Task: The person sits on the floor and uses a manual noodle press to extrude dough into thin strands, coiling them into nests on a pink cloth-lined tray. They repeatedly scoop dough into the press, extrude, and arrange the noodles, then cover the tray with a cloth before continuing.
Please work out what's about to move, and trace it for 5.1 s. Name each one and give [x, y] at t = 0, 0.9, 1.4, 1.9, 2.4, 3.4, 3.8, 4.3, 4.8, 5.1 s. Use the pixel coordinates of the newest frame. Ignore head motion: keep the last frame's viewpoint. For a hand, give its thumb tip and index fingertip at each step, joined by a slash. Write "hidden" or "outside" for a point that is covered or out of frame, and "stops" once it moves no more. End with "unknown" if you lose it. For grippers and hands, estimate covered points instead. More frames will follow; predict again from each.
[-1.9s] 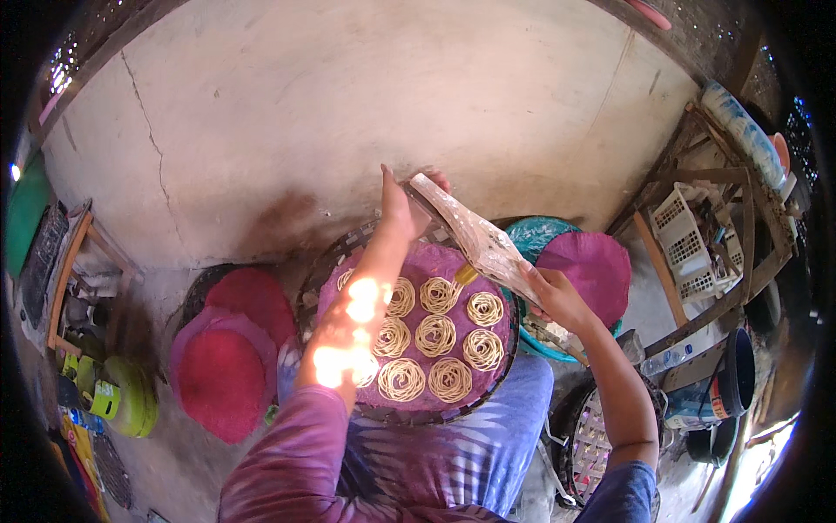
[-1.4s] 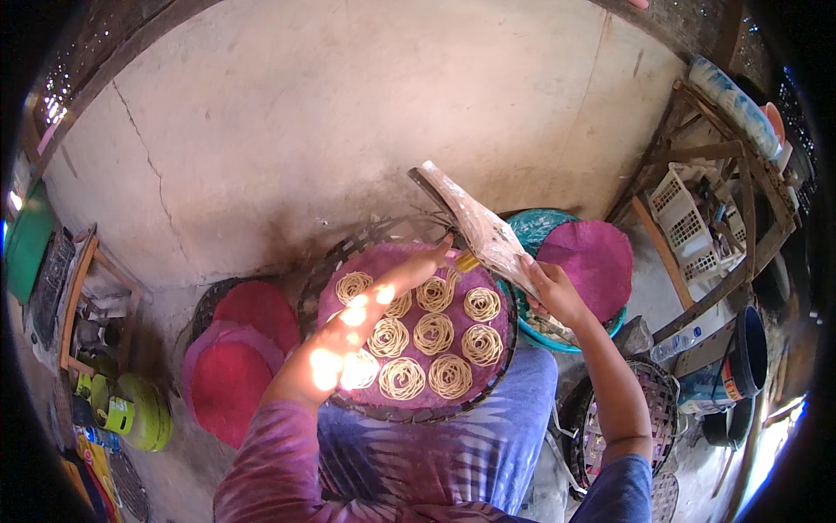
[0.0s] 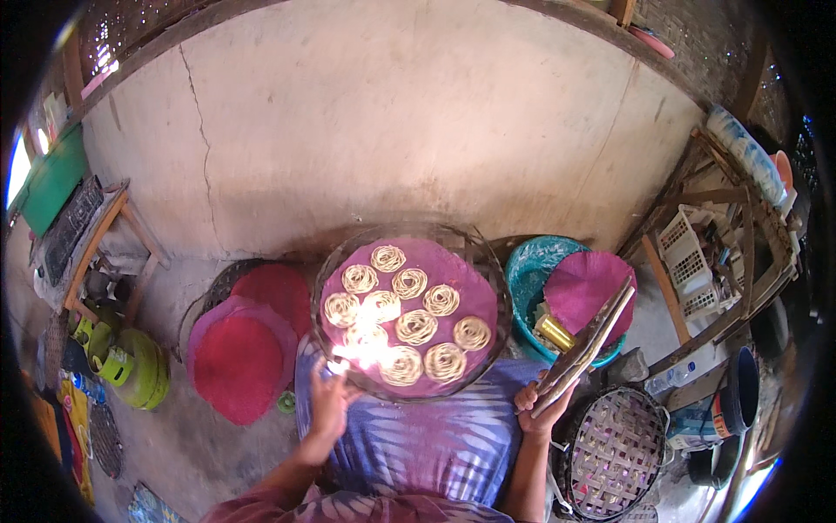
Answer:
wooden press handle with brass barrel: [572, 346] [518, 349] [427, 461] [410, 379] [387, 329] [350, 377] [325, 371] [381, 320] [360, 302] [345, 284]
pale wooden press plunger: [590, 346] [539, 336] [420, 450] [439, 379] [523, 323] [377, 419] [363, 417] [279, 301] [256, 322] [251, 312]
woven tray with pink cloth and noodle nests: [409, 311] [413, 289] stops
wooden-handled dough spatula: [568, 350] [568, 350] [568, 350] [568, 350] [560, 336] [547, 313] [545, 321] [570, 345] [420, 371] [397, 338]
lump of pale dough: hidden hidden hidden hidden hidden hidden [541, 325] [502, 321] [373, 303] [346, 285]
left hand: [340, 367]/[335, 356] [449, 347]/[459, 310] [441, 472]/[457, 451] [422, 420]/[431, 406] [406, 332]/[402, 295] [379, 394]/[375, 365] [346, 385]/[332, 352] [383, 307]/[374, 287] [370, 308]/[358, 286] [353, 305]/[339, 271]
right hand: [580, 382]/[545, 374] [550, 385]/[504, 396] [447, 402]/[436, 401] [424, 392]/[417, 352] [617, 325]/[599, 320] [549, 322]/[552, 319] [551, 334]/[552, 333] [606, 359]/[589, 337] [503, 367]/[475, 334] [514, 352]/[480, 310]

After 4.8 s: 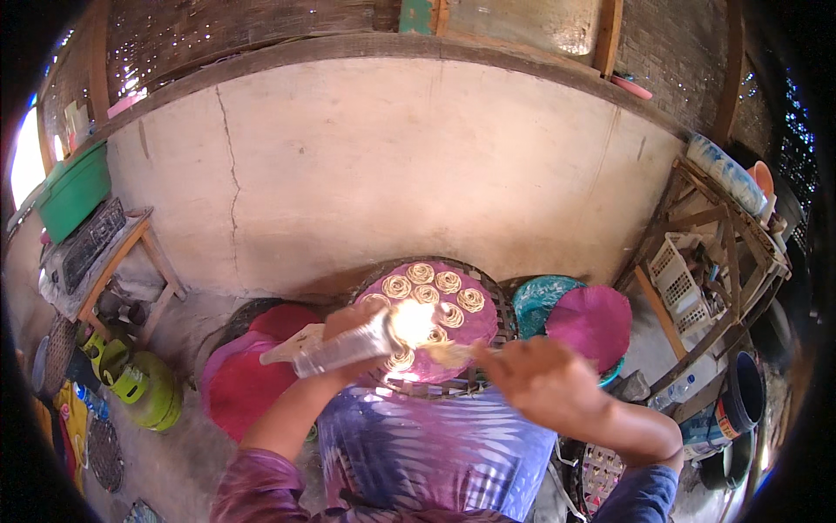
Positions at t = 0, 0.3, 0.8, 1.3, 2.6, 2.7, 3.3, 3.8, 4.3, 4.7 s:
wooden press handle with brass barrel: [392, 329] [379, 314] [374, 329] [369, 351] [174, 349] [171, 361] [265, 355] [376, 378] [427, 415] [434, 409]
pale wooden press plunger: [298, 345] [293, 336] [283, 349] [277, 358] [261, 372] [264, 391] [366, 428] [507, 365] [447, 382] [488, 369]
wooden-handled dough spatula: [464, 353] [453, 325] [436, 355] [402, 364] [418, 429] [420, 431] [574, 369] stops
lump of pale dough: [413, 322] [387, 311] [385, 326] [381, 344] hidden hidden hidden hidden hidden hidden
left hand: [400, 334]/[390, 316] [385, 332]/[374, 303] [382, 344]/[368, 319] [369, 349]/[360, 329] [202, 340]/[192, 329] [186, 361]/[181, 354] [272, 359]/[277, 360] [400, 384]/[395, 363] [440, 433]/[452, 409] [377, 301]/[434, 276]
right hand: [517, 368]/[494, 342] [525, 352]/[498, 320] [494, 370]/[470, 347] [460, 374]/[436, 353] [460, 455]/[441, 436] [474, 453]/[454, 434] [528, 383]/[515, 375] [532, 372]/[487, 376] [462, 429]/[473, 373] [540, 405]/[467, 449]

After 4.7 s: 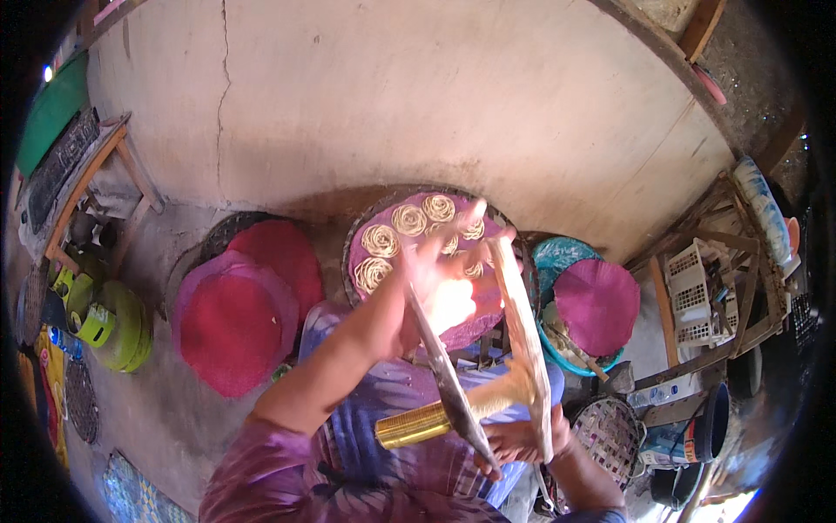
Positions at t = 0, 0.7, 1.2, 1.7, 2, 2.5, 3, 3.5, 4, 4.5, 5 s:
wooden press handle with brass barrel: [452, 403] [459, 293] [462, 306] [492, 310] [500, 307] [516, 303] [525, 291] [502, 281] [516, 290] [528, 283] [542, 284]
pale wooden press plunger: [525, 363] [489, 267] [495, 280] [524, 293] [533, 294] [550, 295] [575, 274] [526, 262] [537, 273] [554, 271] [567, 275]
left hand: [408, 263]/[484, 233] [381, 179]/[417, 181] [386, 179]/[420, 186] [446, 242]/[461, 254] [464, 291]/[463, 284] [442, 350]/[447, 311] [452, 123]/[528, 143] [435, 171]/[462, 177] [447, 171]/[476, 182] [495, 253]/[492, 274] [479, 317]/[486, 281]
right hand: [561, 405]/[468, 433] [529, 296]/[505, 338] [537, 312]/[516, 354] [554, 349]/[526, 355] [555, 352]/[526, 353] [562, 355]/[539, 353] [604, 319]/[552, 339] [565, 284]/[542, 330] [572, 296]/[553, 336] [581, 305]/[552, 331] [589, 311]/[563, 331]

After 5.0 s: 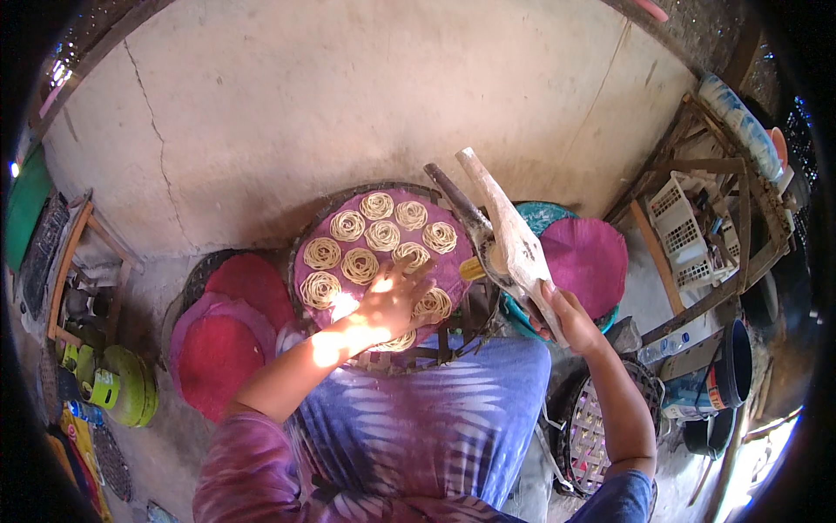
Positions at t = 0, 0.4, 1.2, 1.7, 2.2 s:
wooden press handle with brass barrel: [491, 261] [476, 248] [462, 235] [485, 241] [513, 239]
pale wooden press plunger: [517, 246] [514, 228] [476, 218] [502, 227] [533, 229]
left hand: [435, 309]/[435, 270] [364, 116]/[442, 109] [388, 147]/[410, 150] [448, 175]/[460, 188] [469, 252]/[463, 240]
right hand: [548, 281]/[528, 307] [563, 260]/[529, 299] [509, 229]/[510, 274] [534, 250]/[527, 284] [559, 264]/[539, 289]

